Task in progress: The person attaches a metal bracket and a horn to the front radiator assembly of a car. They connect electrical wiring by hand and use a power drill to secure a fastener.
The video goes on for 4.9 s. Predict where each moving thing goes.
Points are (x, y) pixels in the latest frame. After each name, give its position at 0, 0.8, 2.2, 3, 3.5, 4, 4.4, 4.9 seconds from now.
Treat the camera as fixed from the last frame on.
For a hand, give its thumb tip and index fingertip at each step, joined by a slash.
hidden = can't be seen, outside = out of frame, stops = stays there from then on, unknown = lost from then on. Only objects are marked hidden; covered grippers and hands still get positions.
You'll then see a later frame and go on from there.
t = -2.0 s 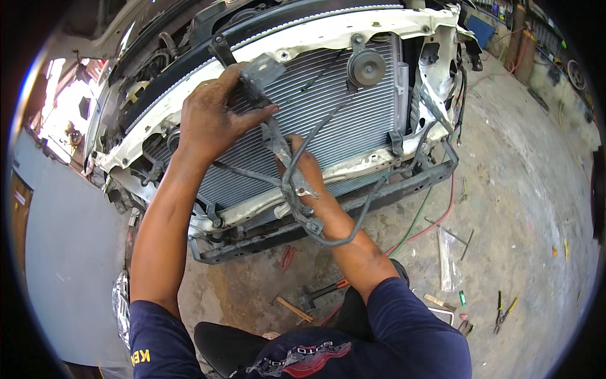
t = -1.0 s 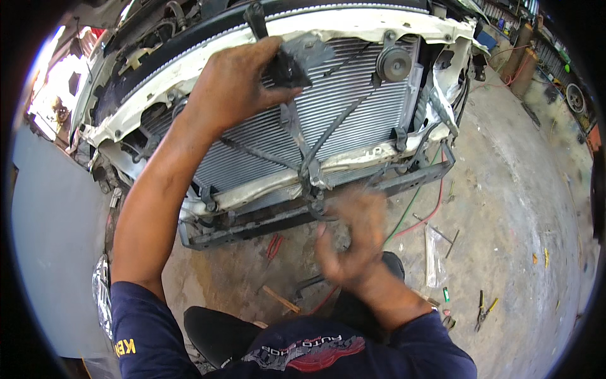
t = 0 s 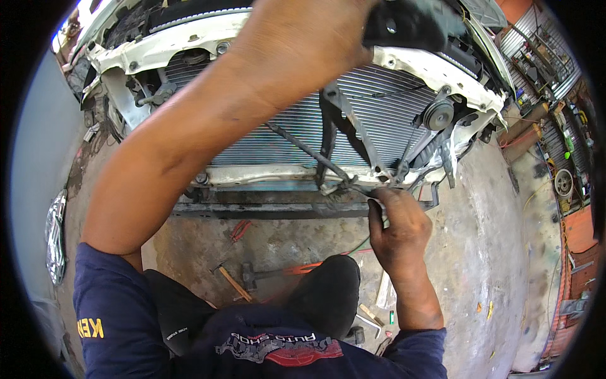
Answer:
black metal support bracket: (341, 95) (329, 115) (290, 94) (323, 118) (326, 117) (321, 87) (341, 72) outside
black branched wiring harness: (348, 183) (313, 163) (290, 175) (304, 168) (298, 194) (295, 187) (325, 203) (352, 185)
left hand: (353, 26)/(346, 2) (326, 101)/(334, 67) (300, 52)/(303, 24) (317, 112)/(318, 82) (319, 110)/(320, 81) (317, 59)/(316, 25) (341, 40)/(342, 5) unknown
right hand: (374, 205)/(377, 193) (308, 173)/(324, 161) (286, 192)/(297, 183) (285, 203)/(306, 182) (288, 222)/(295, 215) (288, 213)/(288, 189) (326, 260)/(313, 233) (334, 185)/(315, 153)

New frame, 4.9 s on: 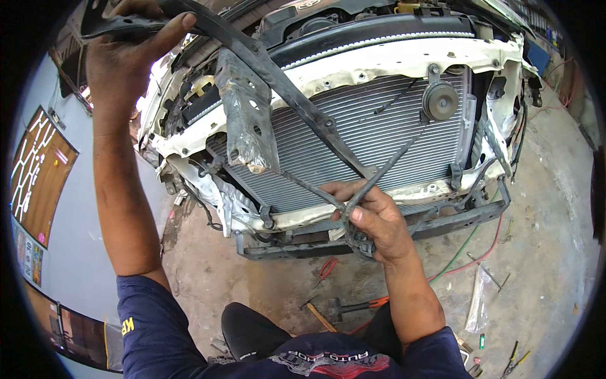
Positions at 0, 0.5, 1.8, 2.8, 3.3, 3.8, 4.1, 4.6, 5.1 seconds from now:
black metal support bracket: (244, 66) (254, 92) (265, 102) hidden hidden (247, 175) (303, 163) (346, 152) (340, 163)
black branched wiring harness: (347, 210) (341, 217) (339, 217) (356, 216) (356, 216) (348, 143) (356, 188) (388, 154) (388, 154)
left hand: (179, 23)/(164, 13) (209, 52)/(185, 40) (214, 46)/(191, 33) unknown
right hand: (348, 213)/(336, 188) (401, 161)/(394, 147) (412, 162)/(421, 165) (355, 251)/(362, 235) (371, 235)/(371, 226) (368, 187)/(364, 183) (391, 181)/(389, 175) (374, 225)/(380, 212) (353, 226)/(361, 223)

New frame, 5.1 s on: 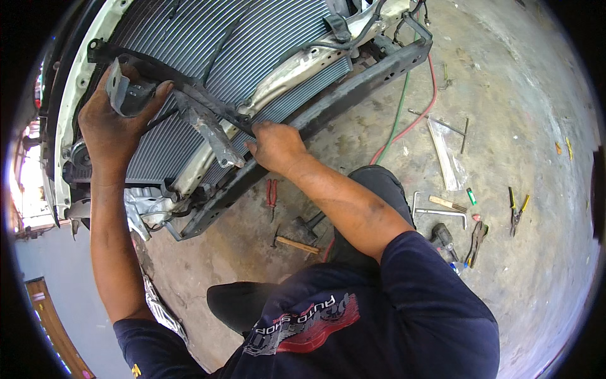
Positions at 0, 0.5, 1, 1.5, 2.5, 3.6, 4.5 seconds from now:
black metal support bracket: (182, 95) (190, 81) (184, 85) (182, 86) (184, 84) (78, 239) (228, 255)
left hand: (161, 89)/(137, 82) (174, 81)/(149, 63) (168, 78)/(141, 67) (166, 84)/(139, 74) (171, 85)/(144, 72) (86, 277)/(67, 285) (182, 278)/(179, 277)
right hand: (250, 144)/(259, 136) (255, 137)/(259, 131) (254, 132)/(259, 129) (256, 134)/(260, 132) (257, 133)/(262, 131) (233, 178)/(229, 145) (295, 227)/(293, 216)

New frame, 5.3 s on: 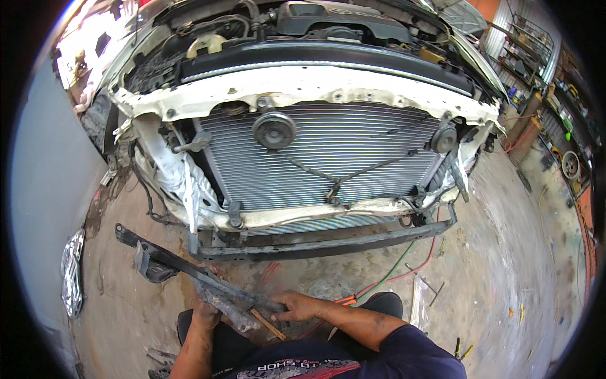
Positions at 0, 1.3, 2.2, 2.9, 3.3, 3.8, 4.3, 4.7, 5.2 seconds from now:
black metal support bracket: (194, 277) (328, 191) (344, 173) (330, 166) (345, 164) (344, 164) (354, 157) (366, 172) (365, 201)
left hand: (207, 288)/(213, 268) (340, 209)/(342, 187) (352, 185)/(356, 163) (348, 174)/(351, 153) (358, 167)/(350, 153) (359, 158)/(349, 158) (359, 165)/(357, 155) (362, 174)/(361, 162) (363, 190)/(360, 171)
right hand: (275, 319)/(266, 302) (374, 224)/(371, 221) (338, 226)/(344, 223) (335, 218)/(337, 219) (337, 221)/(339, 221) (357, 219)/(359, 217) (407, 143)/(407, 131) (382, 116)/(376, 123) (375, 133)/(363, 150)

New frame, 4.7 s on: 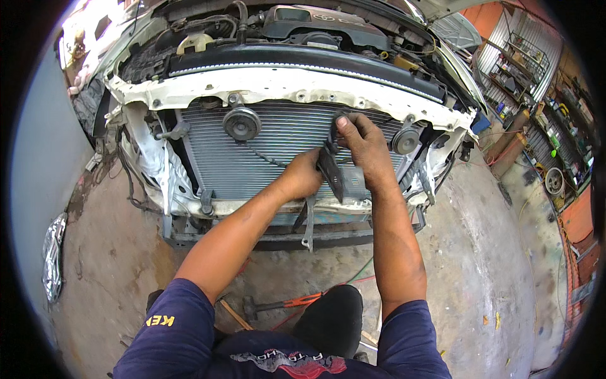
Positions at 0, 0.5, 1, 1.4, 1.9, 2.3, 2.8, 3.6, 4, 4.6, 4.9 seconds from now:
black metal support bracket: (327, 169) (322, 194) (328, 160) (327, 154) (324, 152) (326, 153) (331, 158) (329, 157) (333, 152) stops
left hand: (325, 171)/(326, 160) (324, 186)/(322, 168) (328, 165)/(326, 159) (330, 167)/(320, 162) (335, 163)/(322, 161) (326, 180)/(310, 159) (332, 213)/(316, 191) (331, 214)/(318, 192) stops
right hand: (342, 116)/(338, 124) (329, 130)/(320, 146) (360, 119)/(363, 116) (340, 109)/(345, 103) (336, 105)/(338, 100) (339, 106)/(343, 101) (343, 101)/(348, 97) (349, 102)/(353, 96) (353, 106)/(353, 97) (349, 102)/(352, 97) (345, 101)/(352, 98)

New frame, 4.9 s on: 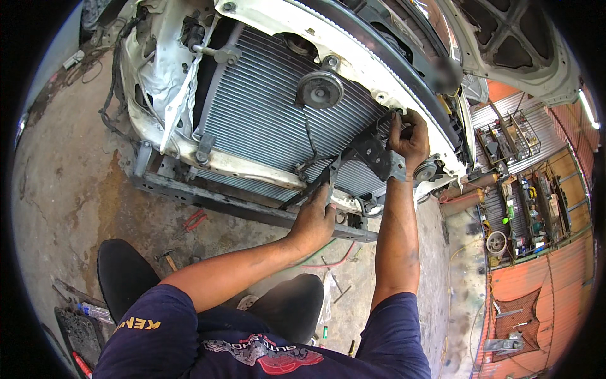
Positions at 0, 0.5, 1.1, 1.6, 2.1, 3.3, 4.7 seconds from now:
black metal support bracket: (362, 152) (361, 150) (361, 149) (361, 150) (362, 150) (363, 152) (310, 141)
left hand: (333, 205)/(328, 183) (332, 204)/(325, 183) (331, 204)/(325, 183) (332, 203)/(325, 181) (331, 204)/(326, 182) (332, 209)/(323, 185) (320, 195)/(314, 179)
right hand: (395, 114)/(402, 114) (397, 114)/(403, 114) (395, 114)/(403, 115) (397, 112)/(404, 115) (396, 114)/(402, 115) (399, 124)/(411, 124) (267, 197)/(267, 195)

